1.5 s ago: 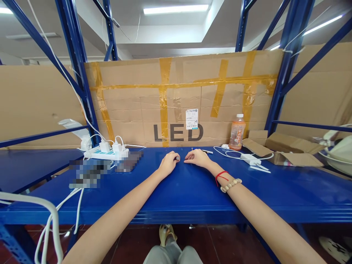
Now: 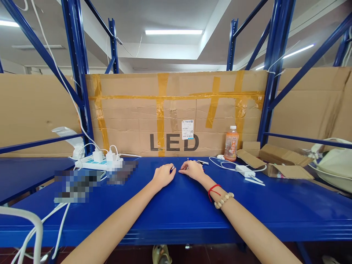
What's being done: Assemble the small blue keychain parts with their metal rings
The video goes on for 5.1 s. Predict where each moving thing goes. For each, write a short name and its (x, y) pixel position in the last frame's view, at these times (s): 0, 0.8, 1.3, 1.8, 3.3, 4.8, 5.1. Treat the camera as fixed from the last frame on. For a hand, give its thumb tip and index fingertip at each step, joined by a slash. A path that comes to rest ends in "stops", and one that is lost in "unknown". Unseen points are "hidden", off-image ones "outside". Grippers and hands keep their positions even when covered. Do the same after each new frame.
right hand: (180, 171)/(181, 171) (173, 165)/(173, 165) (172, 167)/(173, 168) (182, 167)/(184, 169) (176, 167)/(175, 168) (185, 167)/(185, 168) (184, 169)/(186, 169)

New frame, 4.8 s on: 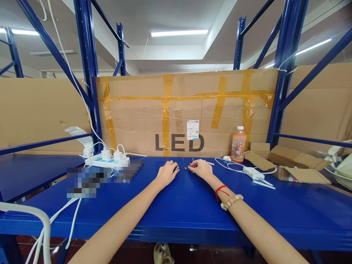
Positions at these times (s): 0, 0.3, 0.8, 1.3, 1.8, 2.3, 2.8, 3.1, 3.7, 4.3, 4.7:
right hand: (190, 167)/(190, 168) (189, 169)/(191, 170) (190, 170)/(190, 170) (191, 169)/(190, 169) (191, 161)/(188, 161) (183, 162)/(182, 162) (180, 164)/(179, 165) (180, 163)/(179, 163) (185, 169)/(181, 168) (184, 172)/(181, 170) (182, 173)/(181, 170)

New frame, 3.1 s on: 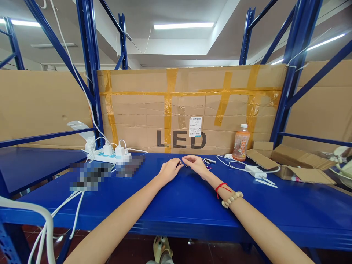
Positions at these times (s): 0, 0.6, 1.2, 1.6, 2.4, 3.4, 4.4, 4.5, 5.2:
right hand: (182, 160)/(181, 160) (187, 166)/(182, 165) (186, 168)/(182, 167) (183, 169)/(183, 167) (181, 169)/(183, 171) (183, 170)/(182, 170) (183, 170)/(183, 170) (183, 169)/(183, 170) (183, 170)/(185, 172)

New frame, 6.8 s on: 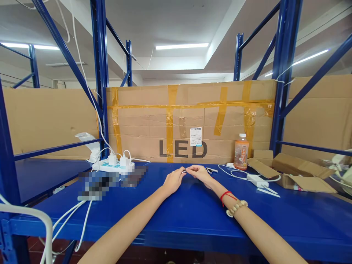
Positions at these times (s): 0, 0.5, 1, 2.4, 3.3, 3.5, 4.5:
left hand: (185, 172)/(187, 173) (184, 172)/(184, 174) (183, 175)/(183, 178) (186, 175)/(187, 178) (184, 174)/(185, 175) (184, 172)/(185, 174) (185, 177)/(185, 181)
right hand: (186, 169)/(185, 171) (185, 172)/(183, 171) (184, 175)/(183, 176) (185, 175)/(187, 177) (183, 172)/(187, 178) (184, 172)/(186, 174) (186, 178)/(188, 178)

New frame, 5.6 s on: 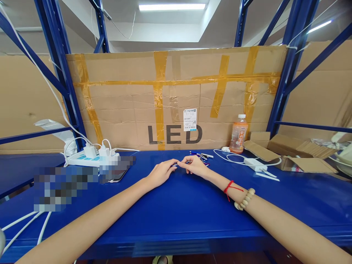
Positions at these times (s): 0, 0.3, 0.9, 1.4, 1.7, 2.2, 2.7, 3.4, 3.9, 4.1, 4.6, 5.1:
right hand: (176, 164)/(181, 167) (176, 163)/(180, 166) (178, 164)/(178, 164) (179, 167)/(181, 167) (178, 165)/(180, 164) (177, 163)/(176, 161) (179, 165)/(177, 164) (178, 168)/(180, 168) (176, 165)/(181, 167) (176, 164)/(180, 166) (177, 163)/(179, 164) (176, 164)/(178, 162)

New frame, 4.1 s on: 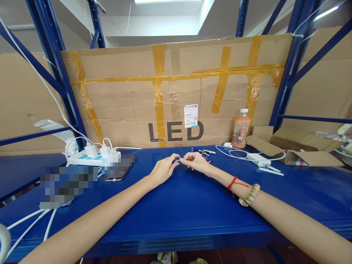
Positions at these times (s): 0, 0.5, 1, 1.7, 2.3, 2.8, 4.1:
right hand: (178, 161)/(183, 163) (179, 160)/(181, 161) (179, 161)/(180, 159) (180, 162)/(182, 161) (180, 160)/(181, 159) (181, 158)/(181, 156) (180, 160)/(182, 158)

